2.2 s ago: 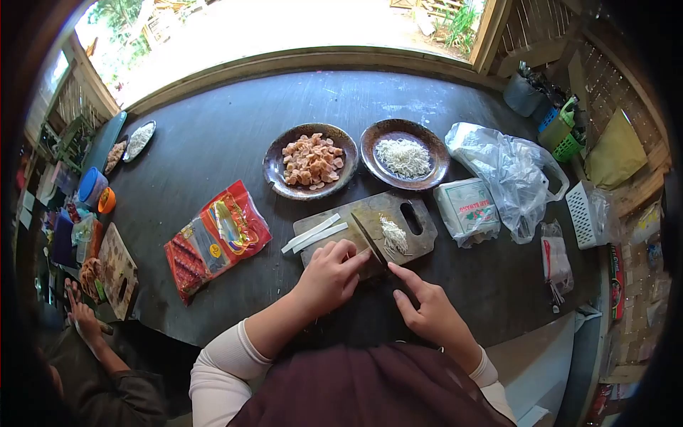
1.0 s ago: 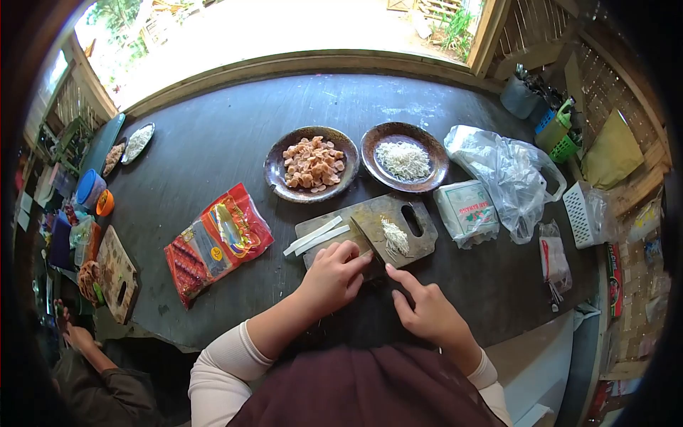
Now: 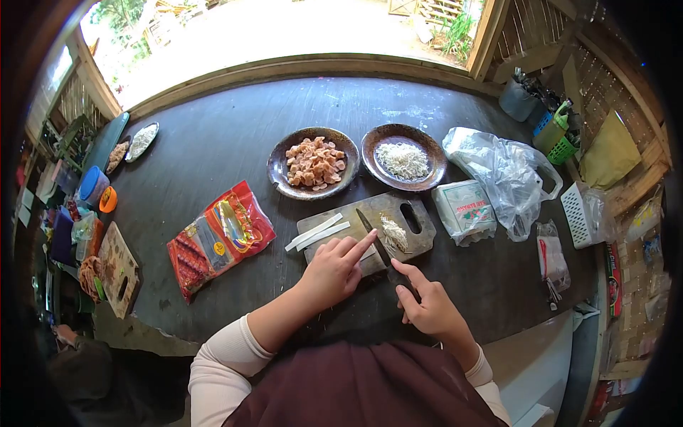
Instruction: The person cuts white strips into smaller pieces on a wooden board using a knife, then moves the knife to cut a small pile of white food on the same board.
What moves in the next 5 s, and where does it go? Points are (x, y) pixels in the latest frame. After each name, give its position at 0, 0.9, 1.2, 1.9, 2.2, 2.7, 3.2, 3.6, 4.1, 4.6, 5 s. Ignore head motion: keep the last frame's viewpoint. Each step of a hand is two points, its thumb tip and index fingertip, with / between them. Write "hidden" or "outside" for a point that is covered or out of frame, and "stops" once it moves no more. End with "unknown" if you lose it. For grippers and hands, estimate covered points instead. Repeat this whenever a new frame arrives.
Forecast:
dark-bladed kitchen knife: (383, 254) (380, 255) (381, 255) (382, 256) (381, 261) (388, 271) (386, 263) (392, 254) (383, 254) (380, 253) (378, 250)
left hand: (355, 266)/(373, 232) (357, 268)/(377, 235) (356, 269)/(378, 235) (358, 267)/(377, 234) (356, 269)/(381, 242) (356, 267)/(372, 237) (356, 266)/(361, 251) (354, 267)/(362, 252) (357, 271)/(366, 252) (358, 279)/(376, 258) (360, 279)/(376, 257)
right hand: (401, 289)/(394, 260) (396, 292)/(392, 266) (397, 291)/(392, 264) (396, 289)/(391, 261) (400, 302)/(396, 275) (408, 313)/(403, 285) (406, 297)/(398, 270) (412, 286)/(405, 260) (402, 287)/(393, 259) (398, 287)/(391, 259) (395, 285)/(389, 258)

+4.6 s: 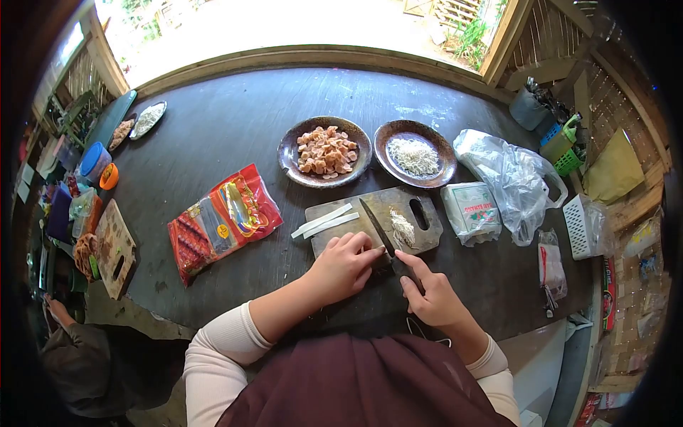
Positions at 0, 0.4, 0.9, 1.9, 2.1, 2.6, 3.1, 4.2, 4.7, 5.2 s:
right hand: (405, 282)/(399, 253) (402, 279)/(397, 252) (402, 280)/(398, 254) (400, 279)/(394, 252) (402, 282)/(397, 255) (403, 274)/(396, 248) (406, 277)/(398, 251) (403, 283)/(398, 256) (402, 285)/(397, 258) (399, 268)/(395, 241)

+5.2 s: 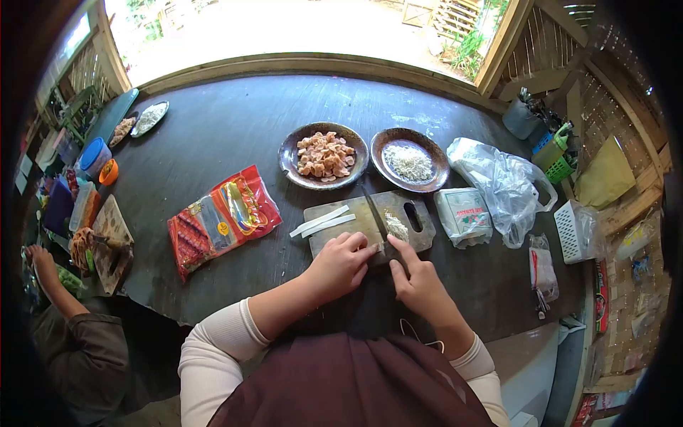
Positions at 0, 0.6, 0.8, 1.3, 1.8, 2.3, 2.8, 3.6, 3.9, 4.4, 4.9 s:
dark-bladed kitchen knife: (384, 236) (381, 247) (381, 247) (382, 251) (381, 243) (383, 248) stops
right hand: (394, 266)/(390, 241) (398, 282)/(393, 257) (396, 279)/(390, 255) (398, 284)/(392, 259) (394, 274)/(389, 250) (396, 278)/(392, 254) (394, 276)/(388, 253) (397, 282)/(392, 258) stops

